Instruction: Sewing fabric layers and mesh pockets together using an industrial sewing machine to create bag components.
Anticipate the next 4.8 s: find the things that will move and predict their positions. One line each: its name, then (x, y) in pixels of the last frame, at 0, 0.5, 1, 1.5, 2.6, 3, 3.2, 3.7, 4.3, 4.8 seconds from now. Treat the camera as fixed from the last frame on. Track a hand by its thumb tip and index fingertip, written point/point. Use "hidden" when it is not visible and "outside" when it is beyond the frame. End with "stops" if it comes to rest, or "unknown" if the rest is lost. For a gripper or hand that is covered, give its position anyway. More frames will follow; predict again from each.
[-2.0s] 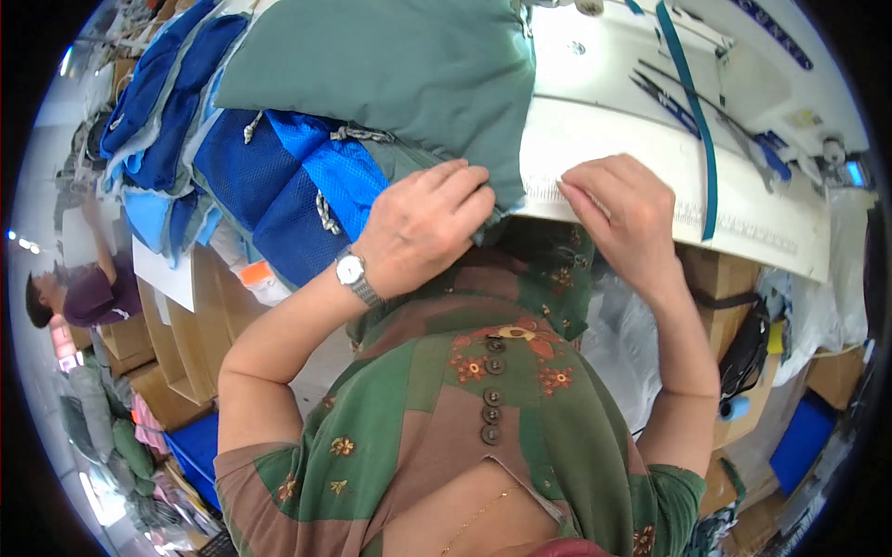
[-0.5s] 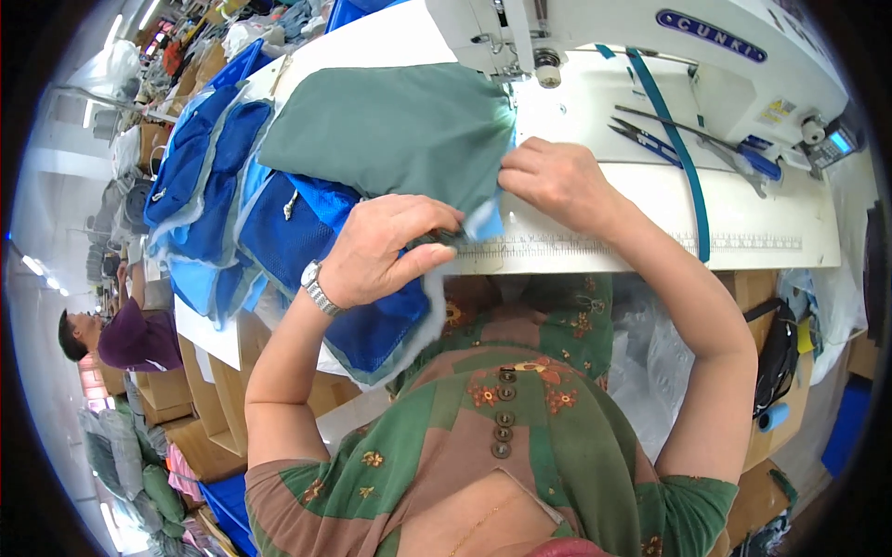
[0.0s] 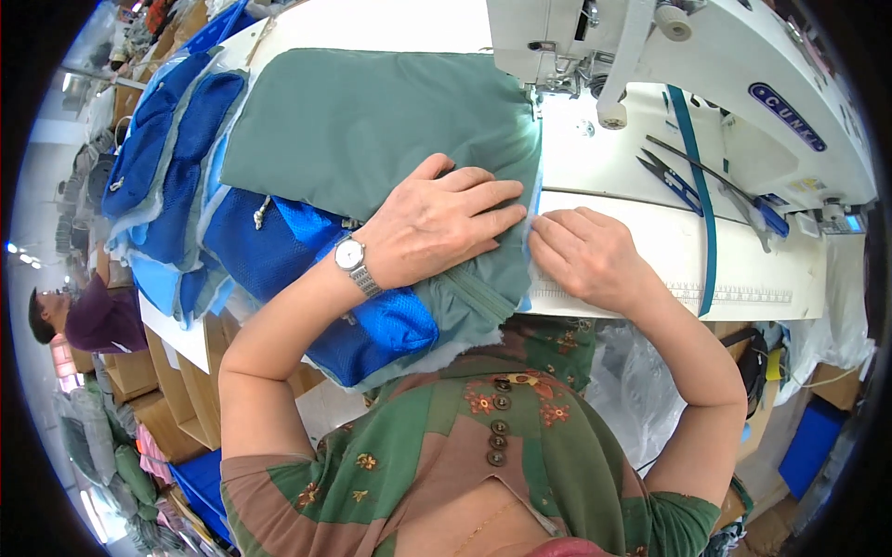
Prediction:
green padded bag panel with blue mesh pockets: (365, 216) (366, 222) (369, 218) (373, 220) (368, 225) (372, 219) (371, 218) (369, 214) (376, 188) (378, 171)
left hand: (487, 238)/(514, 208) (491, 247)/(523, 220) (489, 251)/(517, 225) (487, 230)/(498, 217) (488, 257)/(526, 229) (488, 251)/(523, 219) (488, 254)/(517, 221) (499, 258)/(520, 231) (510, 212)/(528, 187) (509, 202)/(529, 177)
right hand: (546, 253)/(542, 242) (542, 277)/(537, 258) (544, 275)/(542, 254) (552, 264)/(544, 240) (540, 312)/(527, 276) (526, 308)/(519, 281) (523, 305)/(521, 289) (535, 303)/(532, 288) (555, 250)/(553, 238) (555, 244)/(552, 232)

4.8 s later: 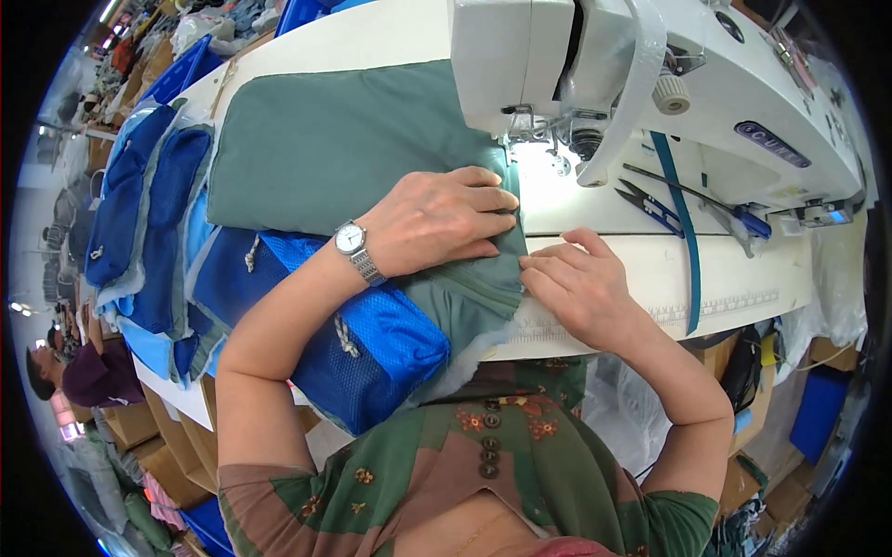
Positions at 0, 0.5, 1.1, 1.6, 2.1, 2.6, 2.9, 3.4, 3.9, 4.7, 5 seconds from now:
green padded bag panel with blue mesh pockets: (355, 230) (356, 203) (371, 204) (378, 205) (363, 200) (361, 194) (360, 190) (364, 179) (364, 173) (357, 134) (355, 141)
left hand: (489, 248)/(507, 221) (487, 212)/(499, 189) (470, 282)/(489, 234) (426, 246)/(444, 230) (438, 259)/(454, 252) (452, 257)/(505, 237) (456, 247)/(505, 232) (456, 236)/(507, 219) (460, 231)/(504, 222) (455, 175)/(491, 169) (358, 155)/(357, 123)
right hand: (538, 285)/(534, 275) (537, 247)/(534, 235) (541, 215)/(530, 205) (530, 199)/(501, 197) (540, 209)/(523, 200) (551, 198)/(518, 189) (549, 197)/(523, 188) (555, 208)/(529, 205) (555, 219)/(533, 213) (553, 195)/(535, 178) (563, 191)/(539, 174)

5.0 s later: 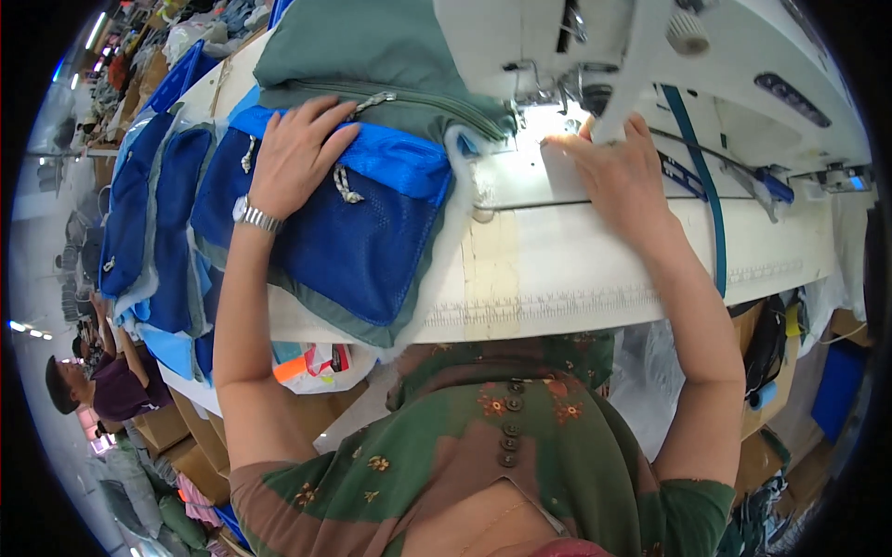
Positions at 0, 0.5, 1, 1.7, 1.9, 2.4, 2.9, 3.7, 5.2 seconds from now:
green padded bag panel with blue mesh pockets: (360, 118) (376, 165) (371, 181) (384, 199) (368, 189) (374, 188) (376, 173) (375, 185) (371, 171)
left hand: (364, 132)/(360, 101) (395, 170)/(391, 147) (476, 187)/(505, 151) (480, 201)/(506, 141) (491, 201)/(509, 144) (505, 205)/(513, 134) (501, 186)/(504, 122) (489, 172)/(481, 161) (492, 212)/(517, 180)
right hand: (580, 154)/(554, 138) (519, 316)/(483, 263) (461, 348)/(444, 326) (481, 360)/(485, 354) (507, 340)/(508, 324) (573, 158)/(537, 141) (581, 152)/(574, 151) (558, 157)/(529, 149) (568, 162)/(535, 150)

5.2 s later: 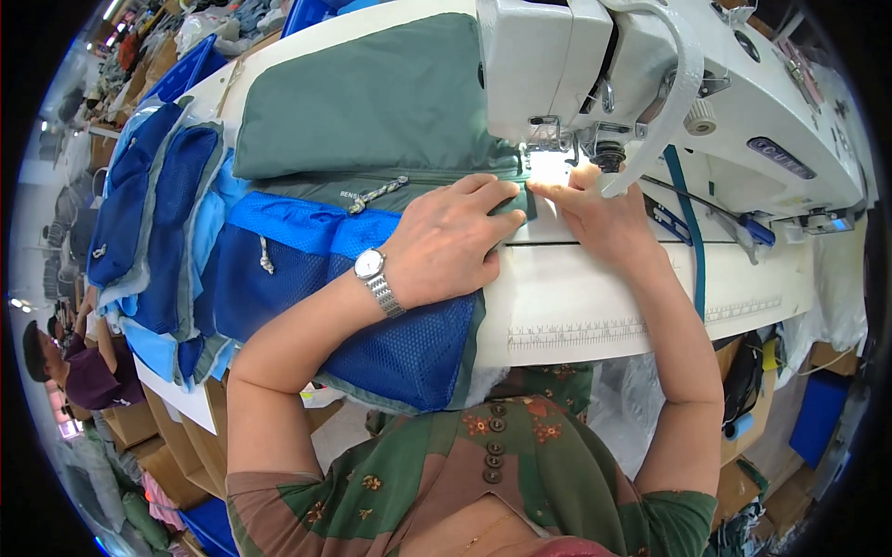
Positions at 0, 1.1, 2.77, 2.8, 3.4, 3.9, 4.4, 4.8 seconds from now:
green padded bag panel with blue mesh pockets: (374, 198) (377, 183) (373, 159) (374, 160) (389, 161) (329, 133) (320, 172) (334, 184)
left hand: (488, 248)/(514, 219) (483, 233)/(515, 205) (378, 340)/(421, 307) (379, 342)/(418, 312) (275, 182)/(299, 137) (330, 25)/outside outside (314, 43)/(358, 14)
right hand: (561, 203)/(532, 190) (563, 205)/(558, 199) (559, 168)/(544, 157) (556, 167)/(541, 154) (514, 225)/(509, 195) (398, 180)/(380, 157) (381, 211)/(388, 202) (401, 306)/(401, 302)

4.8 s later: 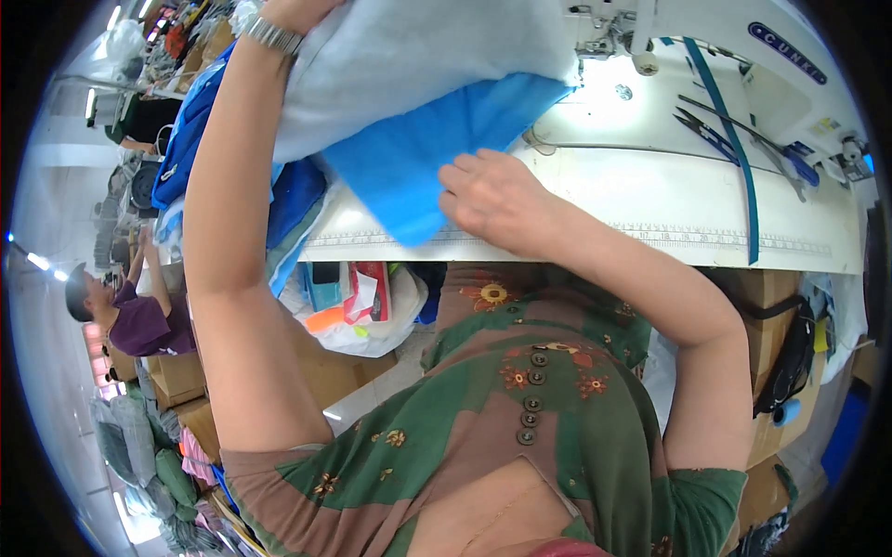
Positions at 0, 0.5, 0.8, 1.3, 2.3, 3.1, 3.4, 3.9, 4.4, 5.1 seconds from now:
green padded bag panel with blue mesh pockets: (411, 77) (456, 96) (426, 101) (430, 147) (459, 105) (446, 111) (443, 108) (447, 107) (447, 105) (439, 105)
left hand: outside (409, 86)/(420, 76) outside (483, 106)/(505, 91) (349, 161)/(350, 87) (555, 140)/(525, 121) (560, 128)/(532, 114) (543, 119)/(533, 114) (526, 152)/(532, 119) (530, 142)/(541, 118)
right hand: (466, 214)/(466, 209) (527, 190)/(506, 171) (490, 156)/(451, 138) (523, 243)/(505, 228) (536, 211)/(520, 185) (566, 197)/(568, 191) (571, 189)/(572, 183) (566, 201)/(568, 195) (586, 169)/(578, 150) (583, 175)/(568, 160)

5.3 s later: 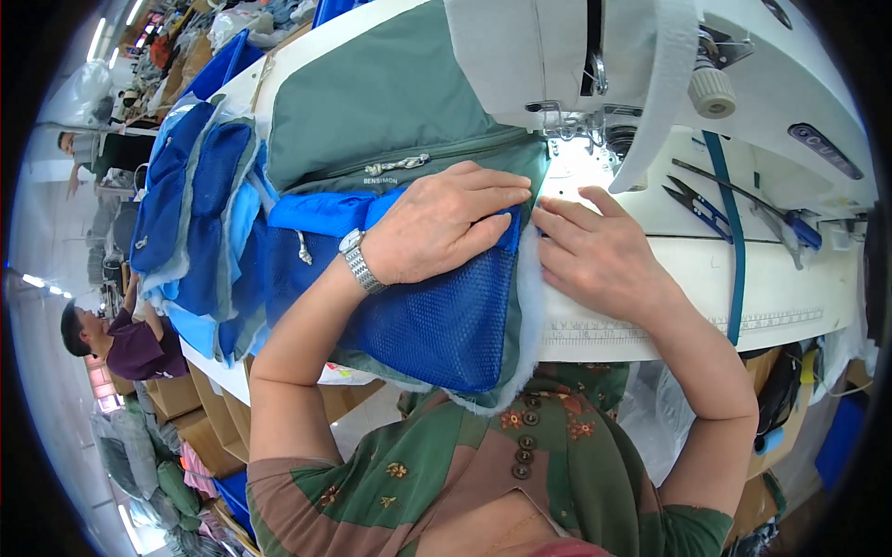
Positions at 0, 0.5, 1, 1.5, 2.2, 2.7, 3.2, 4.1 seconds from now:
green padded bag panel with blue mesh pockets: (394, 178) (400, 182) (405, 201) (406, 203) (409, 216) (411, 208) (417, 201) (417, 191)
left hand: (498, 225)/(518, 194) (503, 243)/(529, 199) (534, 256)/(546, 203) (520, 264)/(530, 207) (540, 271)/(547, 208) (538, 254)/(548, 203) (540, 242)/(541, 173) (509, 352)/(523, 328)
right hand: (551, 259)/(543, 242) (551, 264)/(551, 250) (584, 263)/(583, 258) (563, 275)/(563, 267) (588, 268)/(593, 264) (591, 260)/(597, 258) (589, 240)/(591, 236) (559, 346)/(558, 340)

